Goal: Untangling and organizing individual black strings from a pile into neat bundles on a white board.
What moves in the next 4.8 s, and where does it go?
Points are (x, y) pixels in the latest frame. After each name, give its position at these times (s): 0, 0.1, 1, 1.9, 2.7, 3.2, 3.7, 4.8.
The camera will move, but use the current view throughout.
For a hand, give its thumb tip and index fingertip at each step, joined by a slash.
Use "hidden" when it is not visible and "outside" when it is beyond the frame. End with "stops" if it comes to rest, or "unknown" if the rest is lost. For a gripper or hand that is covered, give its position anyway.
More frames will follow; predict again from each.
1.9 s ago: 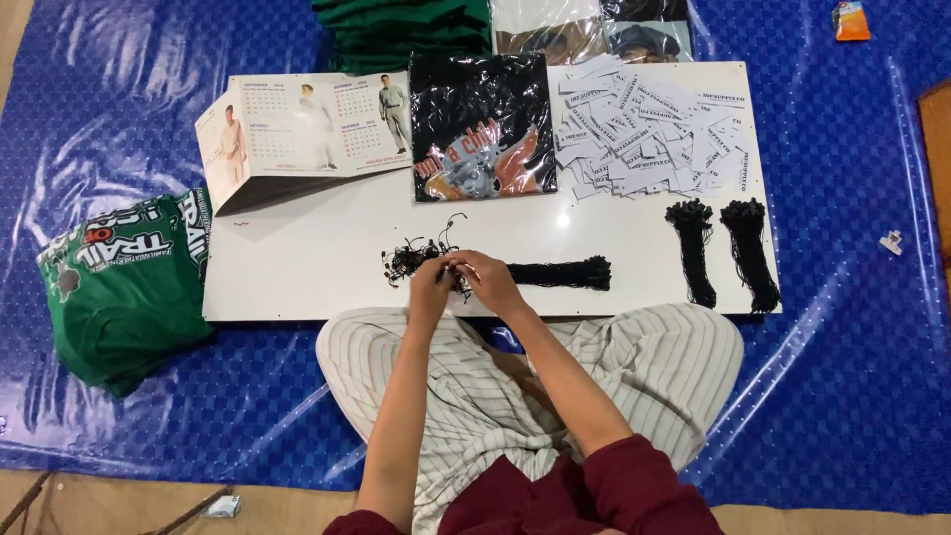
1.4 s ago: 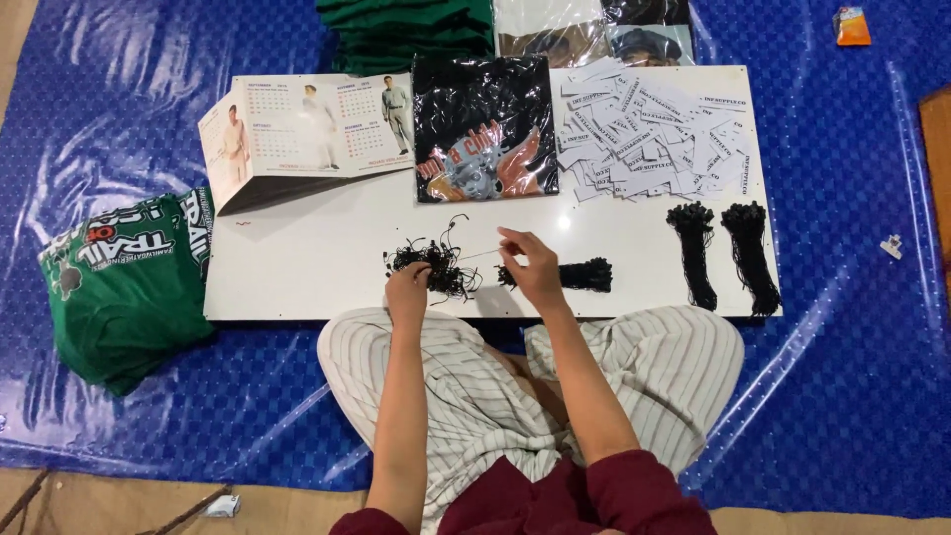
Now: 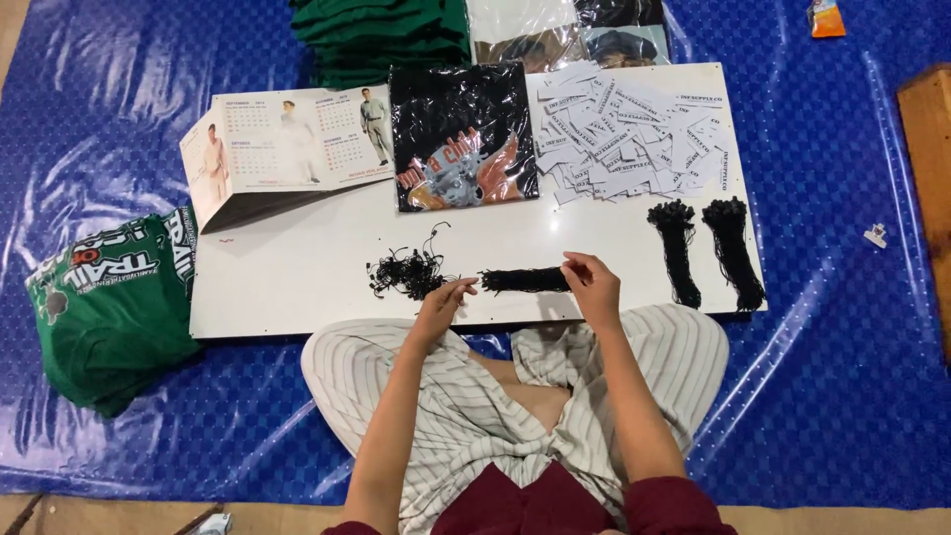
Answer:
single black string: hidden hidden hidden (499, 289) (477, 284) (468, 274) (437, 272) (508, 262)
left hand: (464, 288)/(478, 280) (474, 287)/(481, 280) (454, 259)/(452, 254) (501, 293)/(497, 288) (451, 271)/(447, 274) (424, 259)/(423, 256) (381, 273)/(373, 249) (459, 277)/(463, 270)
right hand: (562, 268)/(564, 256) (569, 269)/(571, 258) (580, 271)/(577, 264) (507, 295)/(508, 276) (508, 301)/(504, 303) (509, 289)/(506, 289) (449, 279)/(441, 274) (554, 259)/(552, 255)

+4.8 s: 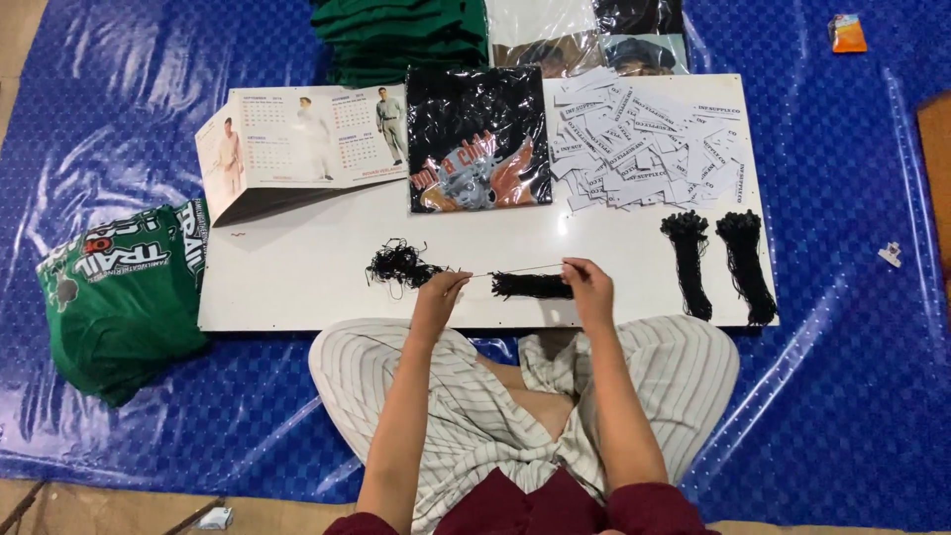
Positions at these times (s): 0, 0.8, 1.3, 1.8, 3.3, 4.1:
tangled pile of black strings: (401, 265) (401, 265) (401, 265) (420, 272) (450, 277) (427, 276)
single black string: (517, 269) (546, 285) hidden hidden hidden hidden
left hand: (468, 282)/(472, 276) (504, 293)/(497, 289) (425, 303)/(426, 297) (475, 290)/(478, 285) (430, 274)/(439, 274) (438, 298)/(421, 275)
right hand: (564, 268)/(562, 263) (595, 285)/(594, 281) (588, 283)/(588, 277) (566, 285)/(563, 280) (502, 295)/(501, 284) (454, 285)/(451, 283)

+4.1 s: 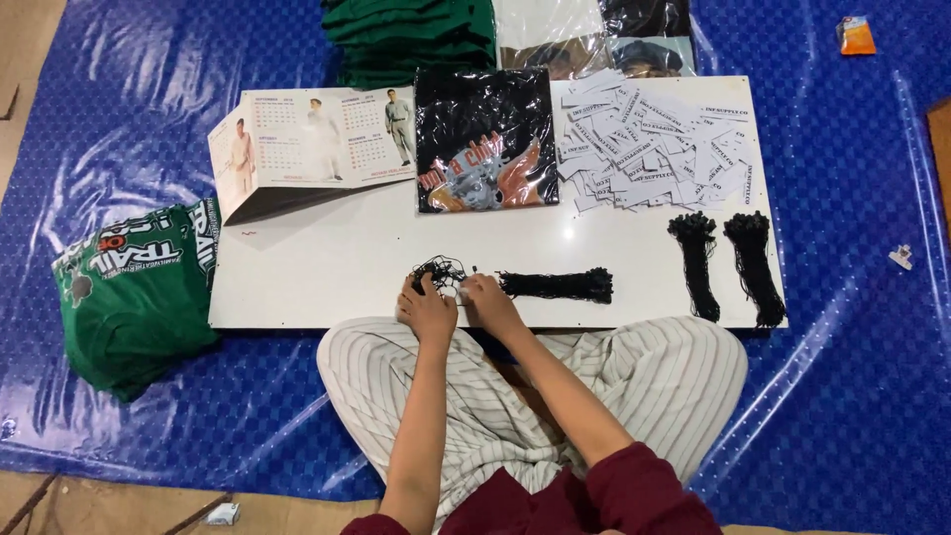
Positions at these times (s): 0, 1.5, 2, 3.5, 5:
tangled pile of black strings: (435, 276) (424, 269) (455, 280) (425, 270) (419, 275)
single black string: hidden hidden hidden (465, 260) (503, 290)
left hand: (446, 299)/(429, 276) (399, 259)/(409, 257) (453, 278)/(443, 270) (406, 273)/(395, 253) (497, 302)/(501, 299)
right hand: (462, 286)/(459, 284) (502, 285)/(494, 277) (482, 276)/(478, 272) (480, 261)/(474, 261) (517, 283)/(514, 284)

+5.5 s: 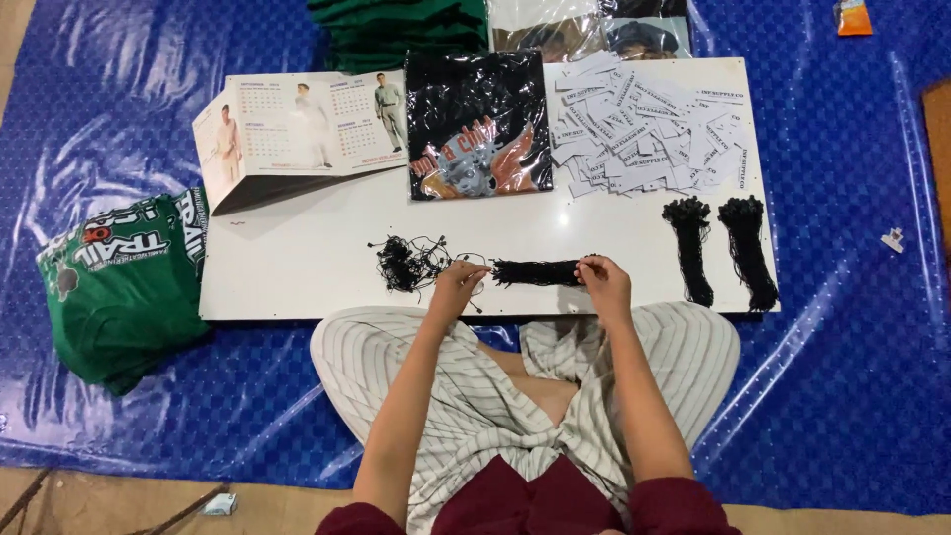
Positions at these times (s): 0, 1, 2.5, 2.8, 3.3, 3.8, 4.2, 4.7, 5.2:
single black string: hidden (471, 304) (541, 267) hidden hidden hidden hidden hidden hidden
single black string: hidden hidden hidden hidden (502, 292) (515, 278) (544, 263) hidden hidden
single black string: hidden hidden hidden hidden hidden hidden hidden (439, 248) (508, 289)
left hand: (484, 273)/(489, 268) (463, 301)/(466, 291) (500, 270)/(497, 265) (462, 262)/(454, 257) (500, 293)/(501, 289) (479, 275)/(478, 275) (500, 269)/(496, 266) (446, 248)/(436, 247) (508, 298)/(515, 286)
right hand: (583, 266)/(580, 261) (485, 317)/(486, 311) (589, 270)/(590, 267) (591, 268)/(594, 264) (509, 301)/(512, 272) (553, 276)/(557, 272) (590, 261)/(592, 259) (598, 267)/(595, 258) (508, 295)/(509, 278)

